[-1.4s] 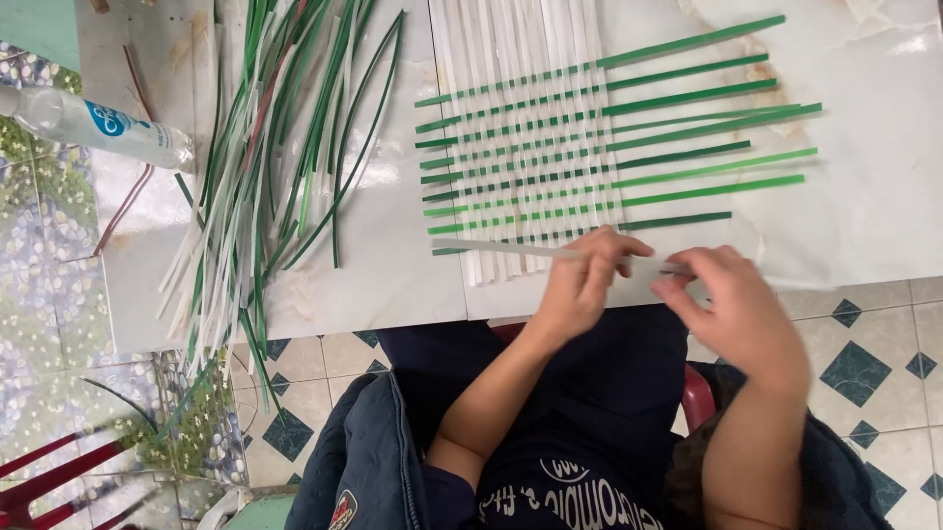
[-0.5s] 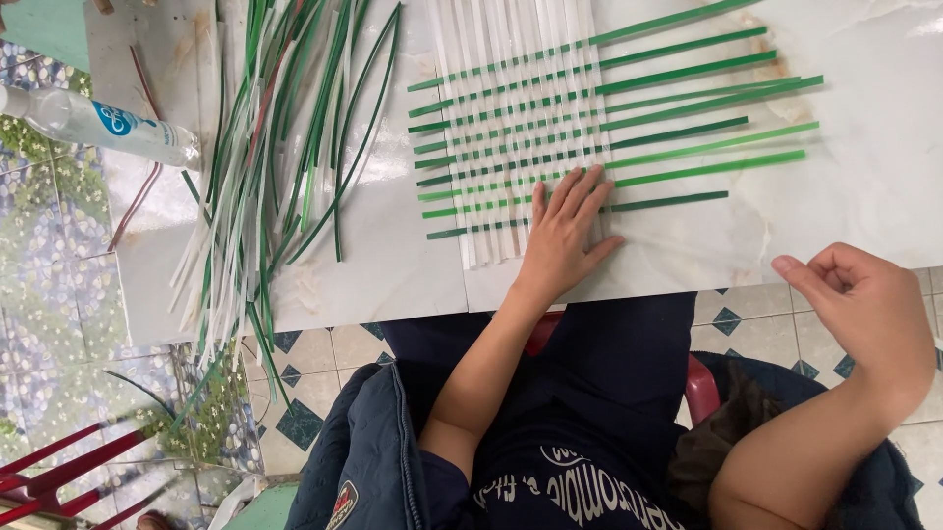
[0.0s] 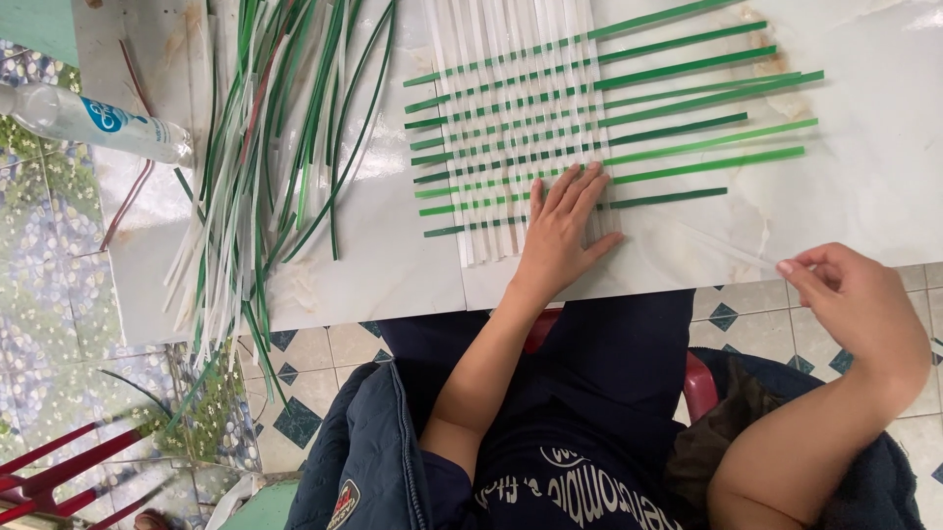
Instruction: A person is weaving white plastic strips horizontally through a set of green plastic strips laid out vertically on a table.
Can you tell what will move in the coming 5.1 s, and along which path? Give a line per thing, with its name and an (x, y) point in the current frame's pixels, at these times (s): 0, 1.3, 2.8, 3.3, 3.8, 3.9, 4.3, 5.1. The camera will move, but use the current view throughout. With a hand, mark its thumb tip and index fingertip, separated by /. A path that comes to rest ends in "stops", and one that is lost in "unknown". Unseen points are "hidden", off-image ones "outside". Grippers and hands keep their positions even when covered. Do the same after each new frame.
translucent white plastic strip: (774, 265) (838, 251) (797, 249) (798, 250) (793, 250) (792, 249) (790, 248) (762, 258)
left hand: (622, 233)/(607, 175) (634, 194)/(637, 163) (620, 191)/(653, 159) (634, 178)/(652, 154) (606, 142)/(637, 129) (607, 141)/(639, 127) (617, 137)/(642, 123) (615, 140)/(642, 116)
right hand: (783, 263)/(792, 274) (861, 249)/(861, 304) (799, 241)/(783, 244) (765, 241)/(766, 225) (773, 244)/(771, 233) (774, 244)/(770, 233) (771, 244)/(766, 234) (736, 231)/(742, 233)

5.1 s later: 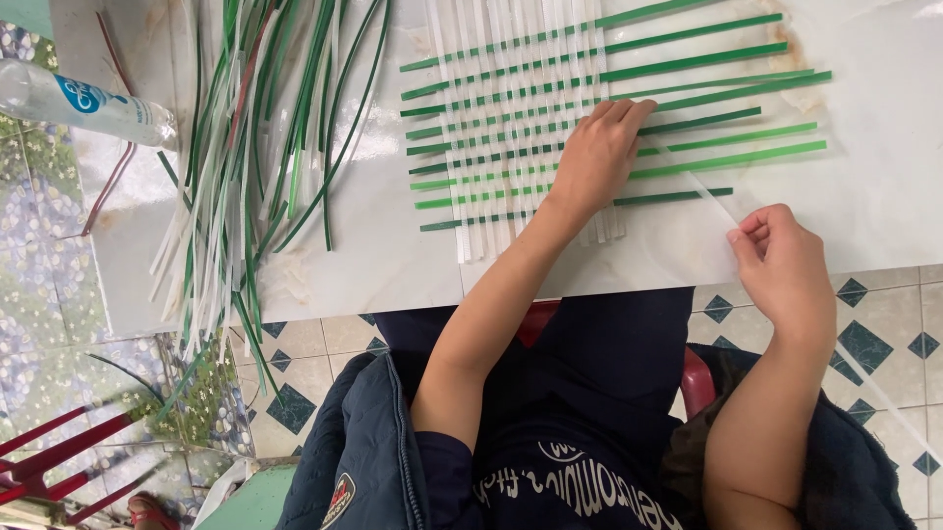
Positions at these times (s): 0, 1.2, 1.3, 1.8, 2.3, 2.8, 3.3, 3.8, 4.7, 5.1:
translucent white plastic strip: (763, 261) (751, 257) (752, 257) (752, 258) (764, 256) (780, 247) (774, 246) (775, 247) (748, 250) (740, 251)
left hand: (618, 135)/(647, 111) (597, 104)/(631, 93) (597, 105)/(632, 94) (590, 105)/(627, 95) (597, 100)/(627, 92) (594, 103)/(628, 97) (599, 103)/(630, 93) (597, 106)/(630, 97) (634, 96)/(636, 88) (635, 97)/(641, 75)
right hand: (738, 233)/(744, 235) (726, 235)/(730, 226) (724, 236)/(731, 226) (726, 236)/(729, 227) (740, 230)/(742, 220) (758, 221)/(756, 212) (752, 230)/(750, 218) (752, 229)/(752, 218) (728, 227)/(727, 206) (718, 216)/(720, 200)

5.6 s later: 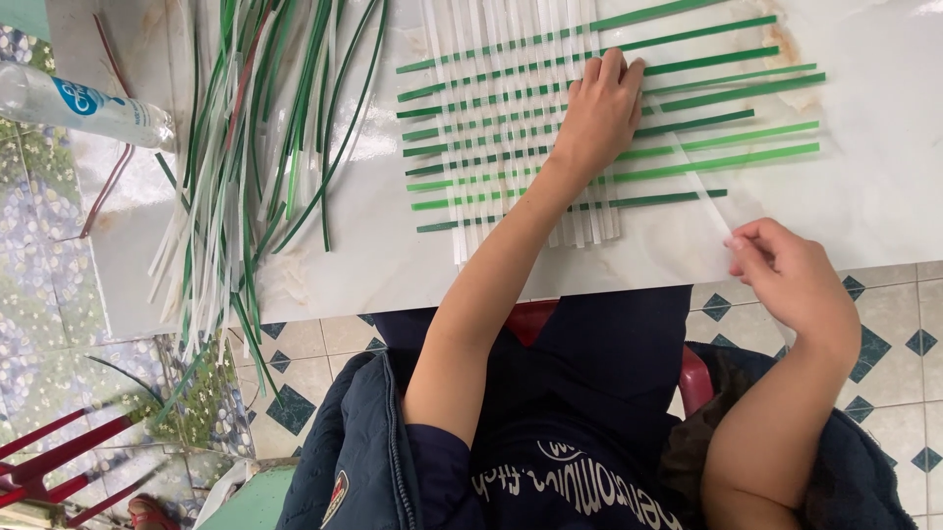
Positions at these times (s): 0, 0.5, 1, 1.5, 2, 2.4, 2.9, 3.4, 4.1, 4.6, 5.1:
translucent white plastic strip: (737, 252) (675, 255) (654, 258) (646, 265) (647, 257) (650, 256) (650, 254) (654, 249) (652, 255) (651, 253) (653, 248)
left hand: (628, 93)/(634, 72) (628, 93)/(634, 67) (627, 96)/(634, 67) (624, 98)/(635, 65) (614, 69)/(631, 46) (584, 70)/(629, 21) (586, 65)/(621, 43) (596, 63)/(620, 48) (589, 64)/(618, 48) (626, 42)/(619, 45) (623, 48)/(619, 45)
right hand: (737, 241)/(728, 251) (675, 253)/(676, 268) (655, 256)/(652, 255) (645, 257)/(641, 243) (645, 246)/(646, 265) (645, 247)/(646, 266) (646, 245)/(649, 268) (654, 232)/(648, 251) (648, 237)/(650, 263) (647, 237)/(648, 263) (652, 227)/(648, 247)

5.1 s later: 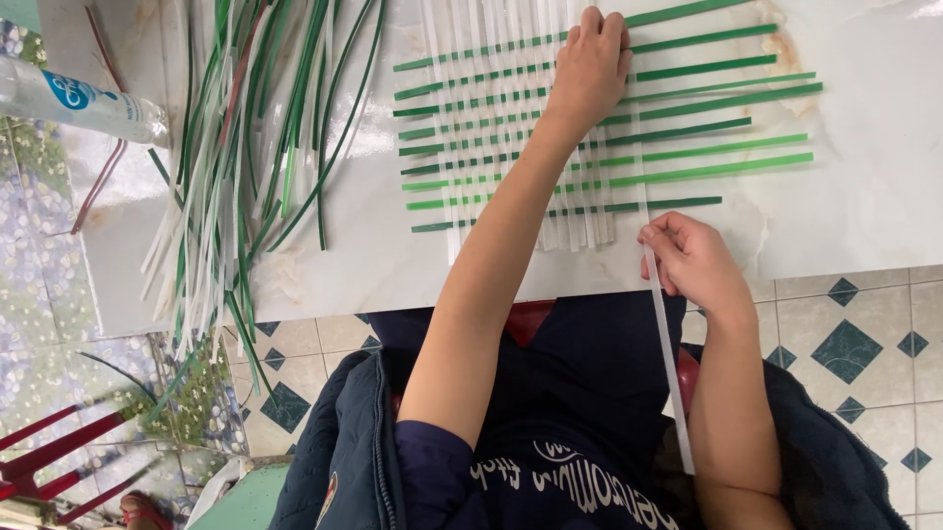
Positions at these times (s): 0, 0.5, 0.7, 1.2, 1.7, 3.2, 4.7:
translucent white plastic strip: (648, 250) (651, 239) (651, 236) (652, 238) (653, 239) (650, 208) (640, 155)
left hand: (620, 49)/(617, 46) (601, 61)/(622, 31) (601, 62)/(621, 40) (607, 61)/(622, 39) (614, 57)/(623, 35) (607, 62)/(620, 23) (609, 54)/(620, 23)
right hand: (648, 230)/(643, 249) (645, 244)/(646, 259) (646, 239)/(646, 255) (647, 236)/(647, 253) (650, 233)/(646, 250) (656, 233)/(652, 248) (642, 282)/(647, 259)

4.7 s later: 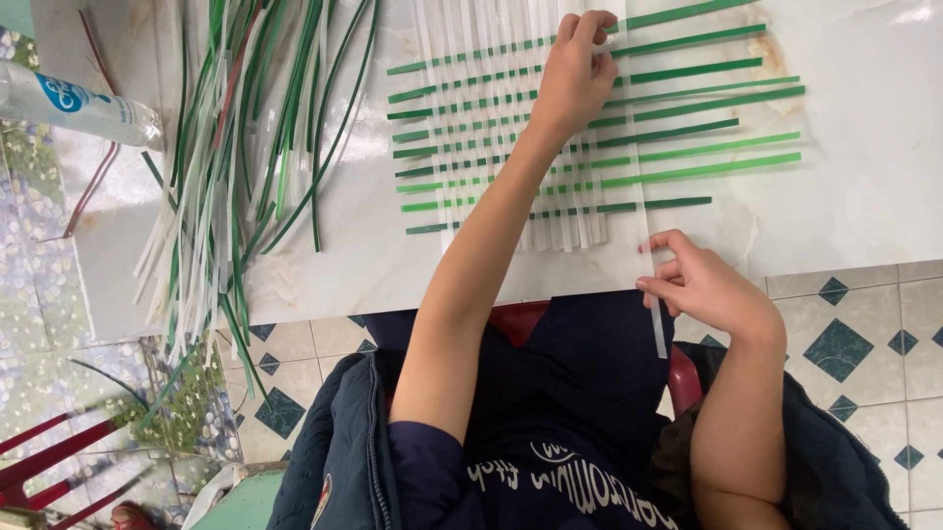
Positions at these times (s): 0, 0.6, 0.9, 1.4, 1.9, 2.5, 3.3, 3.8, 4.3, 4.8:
translucent white plastic strip: (634, 155) (641, 158) (638, 152) (628, 131) (623, 117) (625, 114) (623, 115) (615, 115) (613, 117) (605, 116)
left hand: (602, 57)/(613, 26) (617, 202)/(574, 100) (616, 219)/(576, 102) (616, 217)/(576, 99) (616, 218)/(576, 101) (616, 218)/(575, 101) (616, 217)/(575, 101) (616, 223)/(575, 100) (615, 208)/(577, 100) (620, 209)/(575, 100)
right hand: (637, 281)/(642, 258) (653, 299)/(655, 305) (657, 275)/(655, 289) (642, 259)/(641, 269) (632, 235)/(623, 247) (636, 242)/(630, 259) (652, 164)/(634, 154) (630, 151)/(613, 153) stops

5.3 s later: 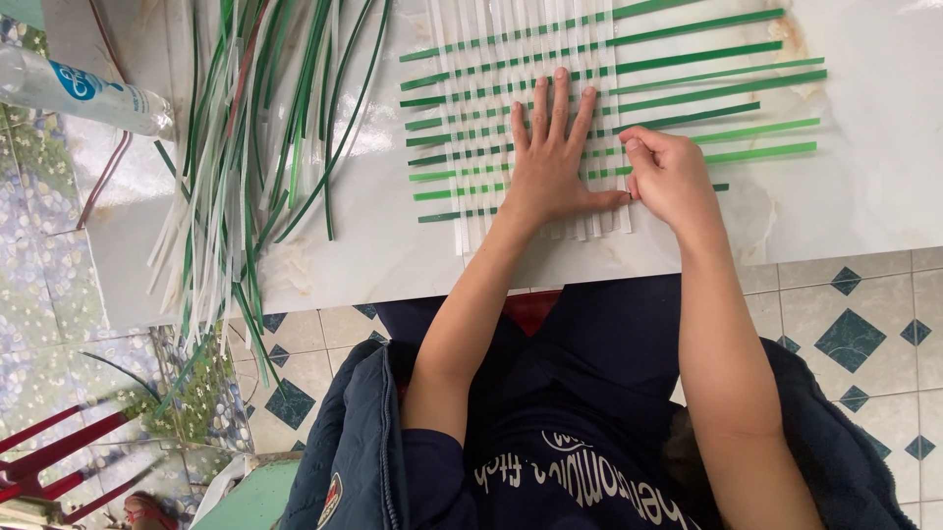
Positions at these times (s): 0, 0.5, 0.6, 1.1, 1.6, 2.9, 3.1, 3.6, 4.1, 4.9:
left hand: (632, 197)/(590, 88) (637, 196)/(591, 87) (638, 198)/(589, 87) (630, 198)/(591, 88) (619, 174)/(590, 87) (555, 212)/(560, 159) (556, 213)/(559, 159) (552, 209)/(559, 160) stops
right hand: (634, 139)/(615, 142) (637, 140)/(619, 143) (639, 139)/(620, 143) (638, 139)/(616, 142) (628, 192)/(631, 178) (643, 199)/(644, 195) stops

